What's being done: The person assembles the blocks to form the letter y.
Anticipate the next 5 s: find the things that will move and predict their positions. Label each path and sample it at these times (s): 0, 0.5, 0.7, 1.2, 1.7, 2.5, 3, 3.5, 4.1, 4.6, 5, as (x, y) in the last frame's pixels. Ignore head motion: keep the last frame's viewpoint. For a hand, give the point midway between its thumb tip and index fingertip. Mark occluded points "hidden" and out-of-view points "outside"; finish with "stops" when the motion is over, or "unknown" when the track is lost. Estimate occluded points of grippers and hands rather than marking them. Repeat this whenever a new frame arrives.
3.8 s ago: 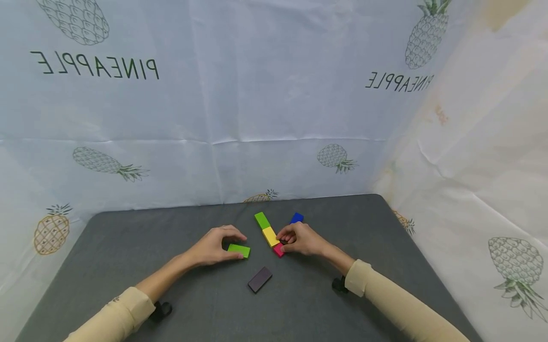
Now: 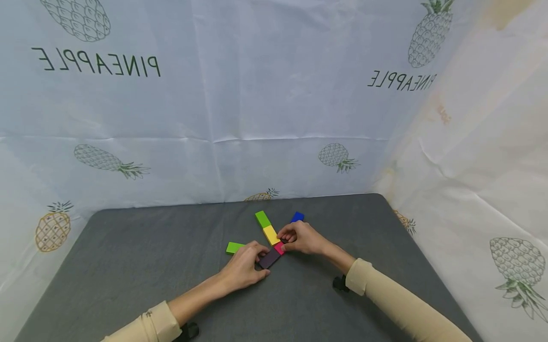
lime green block: (236, 248) (236, 248) (236, 248) (236, 248) (236, 248) (238, 250) (242, 259) (247, 270) (247, 273) (249, 271) (251, 271)
left hand: (270, 266) (270, 266) (270, 266) (268, 265) (250, 251) (230, 254) (235, 264) (240, 278) (242, 283) (253, 275) (255, 274)

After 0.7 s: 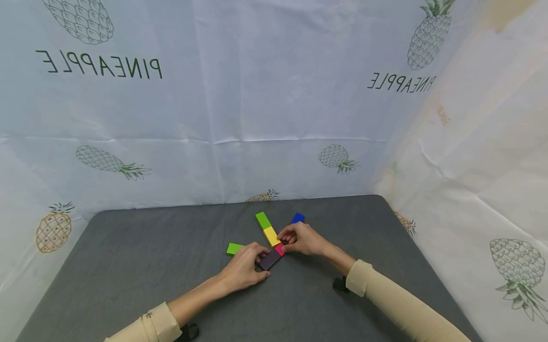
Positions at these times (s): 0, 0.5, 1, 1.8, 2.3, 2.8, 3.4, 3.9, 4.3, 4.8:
lime green block: (236, 249) (236, 249) (236, 249) (239, 250) (242, 260) (247, 271) (247, 274) (250, 271) stops
left hand: (270, 267) (268, 266) (251, 252) (230, 255) (235, 265) (240, 279) (243, 284) (253, 276) (255, 275) (258, 275)

